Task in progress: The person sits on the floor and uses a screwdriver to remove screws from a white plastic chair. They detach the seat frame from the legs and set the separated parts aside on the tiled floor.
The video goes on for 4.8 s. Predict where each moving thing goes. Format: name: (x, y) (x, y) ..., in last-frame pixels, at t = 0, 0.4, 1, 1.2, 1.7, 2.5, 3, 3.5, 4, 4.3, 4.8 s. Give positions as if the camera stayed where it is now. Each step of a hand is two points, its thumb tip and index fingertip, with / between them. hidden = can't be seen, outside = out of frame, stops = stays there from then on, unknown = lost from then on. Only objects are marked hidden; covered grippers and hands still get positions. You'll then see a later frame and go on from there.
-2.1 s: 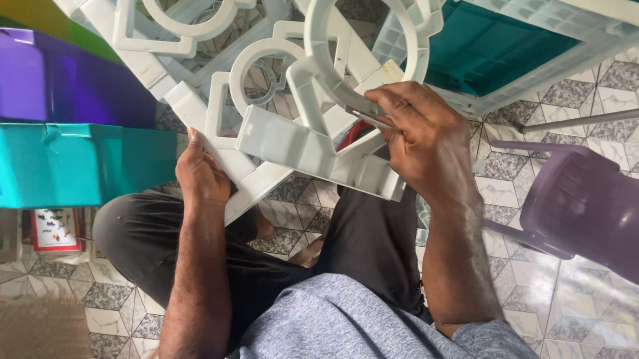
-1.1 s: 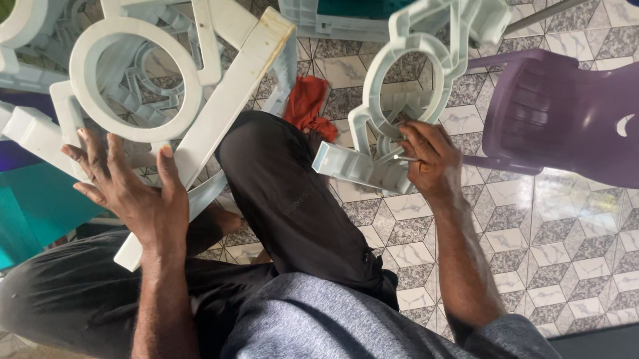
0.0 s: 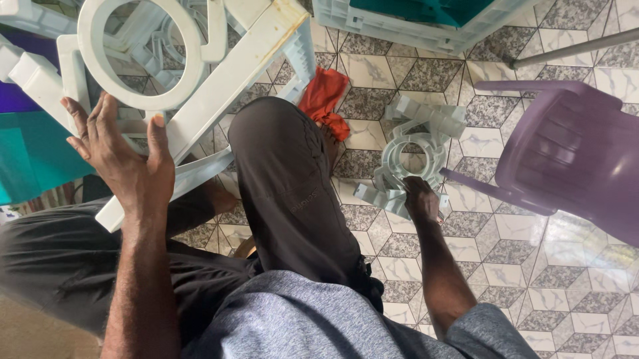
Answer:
white plastic side panel with ring: (411, 160) (411, 161) (410, 140) (407, 142) (421, 140) (422, 143) (300, 212) stops
white plastic rectangular frame with attached ring panel: (195, 110) (200, 107) (196, 103) (200, 101) (197, 104) (193, 109) (197, 116) (180, 121) (166, 135) (176, 130) (156, 143)
screwdriver with red striped handle: (402, 188) (402, 187) (385, 156) (388, 139) (385, 155) (395, 151) (417, 62) (188, 160) (188, 170) (204, 189) (207, 208)
left hand: (161, 115)/(115, 95) (160, 118)/(117, 98) (160, 115)/(118, 95) (159, 115)/(116, 96) (158, 122)/(117, 103) (159, 123)/(107, 103) (151, 136)/(84, 115) (168, 167)/(68, 139) (150, 243)/(114, 211) (136, 249)/(125, 226) (115, 259)/(75, 230)
right hand: (408, 186)/(404, 183) (407, 188)/(403, 183) (382, 152)/(389, 147) (378, 141)/(384, 143) (397, 125)/(401, 133) (400, 125)/(401, 136) (382, 68)/(385, 78) (183, 182)/(168, 141) (199, 198)/(159, 157) (215, 189)/(155, 167) (206, 178)/(148, 174)

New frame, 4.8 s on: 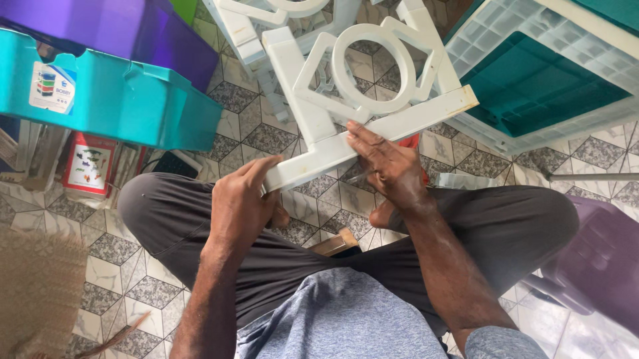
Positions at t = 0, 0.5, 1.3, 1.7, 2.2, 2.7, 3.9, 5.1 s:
white plastic rectangular frame with attached ring panel: (364, 120) (373, 119) (365, 119) (361, 123) (325, 158) (310, 164) (296, 165) (303, 164)
screwdriver with red striped handle: (364, 176) (403, 142) (442, 137) (443, 137) (466, 126) (402, 153) (363, 177) (344, 190)
left hand: (280, 190)/(278, 156) (287, 194)/(261, 154) (266, 174)/(268, 154) (272, 178)/(278, 152) (280, 175)/(291, 152) (299, 180)/(306, 158) (184, 124)/(179, 149) (216, 175)/(215, 153)
right hand: (364, 157)/(350, 136) (399, 124)/(391, 108) (419, 117)/(416, 106) (420, 117)/(421, 107) (453, 131)/(441, 127) (387, 154)/(380, 140) (343, 194)/(338, 166) (325, 208)/(342, 188)

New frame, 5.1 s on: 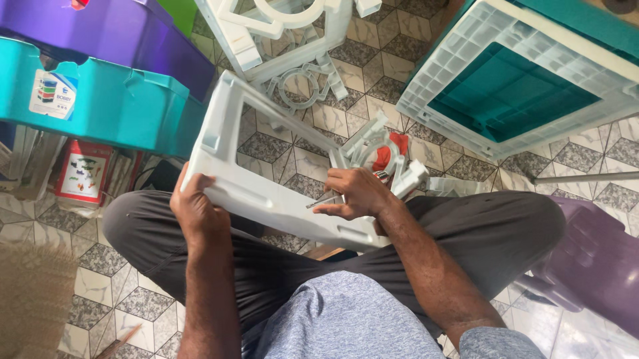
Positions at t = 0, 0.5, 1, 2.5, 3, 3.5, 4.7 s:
white plastic rectangular frame with attached ring panel: (295, 170) (292, 168) (292, 167) (267, 178) (264, 178) (287, 168) (334, 104)
screwdriver with red striped handle: (334, 196) (330, 198) (328, 201) (315, 193) (323, 184) (330, 180) (334, 189)
left hand: (207, 179)/(206, 157) (223, 197)/(213, 168) (219, 196)/(210, 174) (230, 300)/(197, 259) (233, 335)/(187, 291) (234, 319)/(199, 262) (275, 185)/(279, 135)
right hand: (316, 214)/(332, 194) (321, 209)/(331, 193) (316, 222)/(326, 198) (304, 204)/(306, 181) (309, 191)/(310, 170) (314, 187)/(317, 167) (327, 189)/(342, 205)

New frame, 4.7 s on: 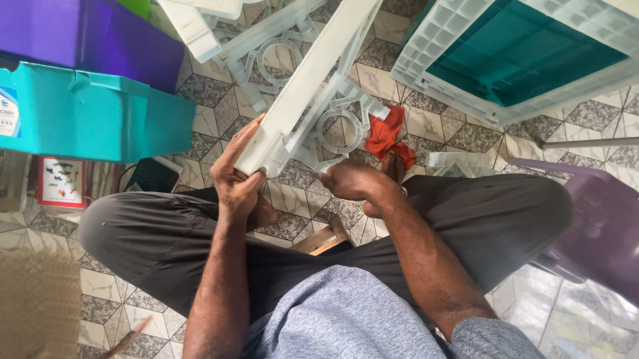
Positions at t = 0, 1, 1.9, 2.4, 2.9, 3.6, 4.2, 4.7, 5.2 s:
white plastic rectangular frame with attached ring panel: (315, 85) (300, 102) (306, 96) (321, 73) (335, 85) (328, 99) (327, 120) (326, 135) (327, 140)
screwdriver with red striped handle: (327, 175) (328, 162) (337, 166) (358, 149) (373, 137) (369, 87) (364, 79) (340, 84) (340, 96)
left hand: (260, 177)/(256, 124) (250, 179)/(231, 158) (334, 192)/(315, 197) (302, 112)/(275, 91) (311, 156)/(289, 141) (349, 195)/(324, 173) (375, 198)/(350, 172) (375, 204)/(358, 175) (306, 134)/(287, 63)
right hand: (319, 175)/(338, 190) (327, 161)/(338, 174) (349, 134)/(334, 148) (372, 127)/(358, 135) (389, 117)/(370, 125) (313, 124)/(347, 108) (321, 124)/(355, 103) (319, 139)/(346, 112) (338, 147)/(352, 119)

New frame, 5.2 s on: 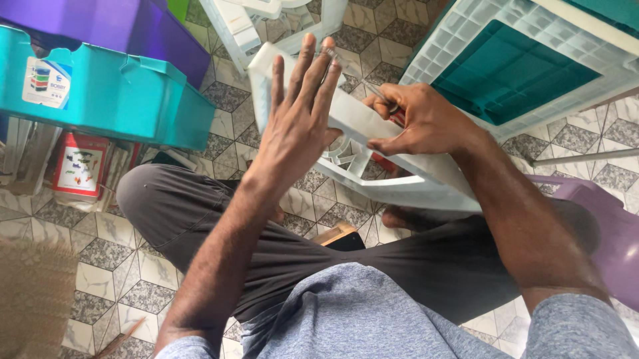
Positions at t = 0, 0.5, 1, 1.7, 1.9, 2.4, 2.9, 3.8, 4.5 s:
white plastic rectangular frame with attached ring panel: (359, 140) (353, 122) (339, 104) (337, 106) (340, 108) (332, 110) (329, 119) (340, 113) (342, 112)
screwdriver with red striped handle: (381, 98) (373, 85) (423, 85) (414, 163) (412, 161) (409, 171) (389, 171) (357, 156) (346, 157)
left hand: (339, 132)/(336, 61) (310, 117)/(313, 85) (305, 111)/(299, 86) (291, 122)/(282, 98) (297, 132)/(286, 106) (289, 128)/(277, 111) (311, 131)/(295, 90) (352, 104)/(335, 83) (345, 100)/(329, 79)
right hand: (373, 147)/(390, 121) (367, 124)/(380, 90) (426, 102)/(414, 116) (407, 157)/(406, 173) (405, 156)/(407, 174) (406, 164)/(404, 172) (379, 164)/(375, 153) (361, 168)/(357, 159) (345, 169)/(344, 157)

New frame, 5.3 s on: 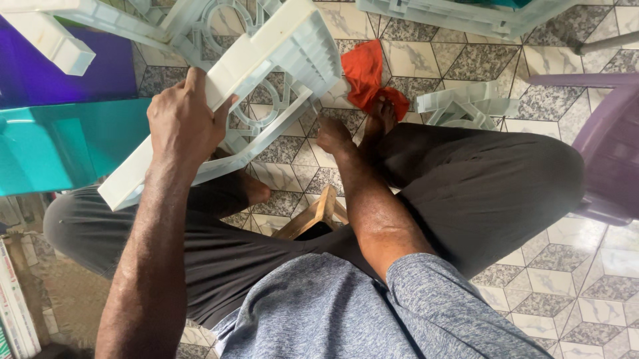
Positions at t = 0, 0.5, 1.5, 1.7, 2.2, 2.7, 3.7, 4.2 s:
screwdriver with red striped handle: (319, 117) (319, 110) (317, 102) (316, 109) stops
left hand: (232, 100)/(203, 88) (228, 119)/(212, 96) (229, 113)/(213, 92) (230, 112)/(213, 94) (320, 78)/(278, 9) (280, 21)/outside (275, 17)/outside (268, 19)/outside

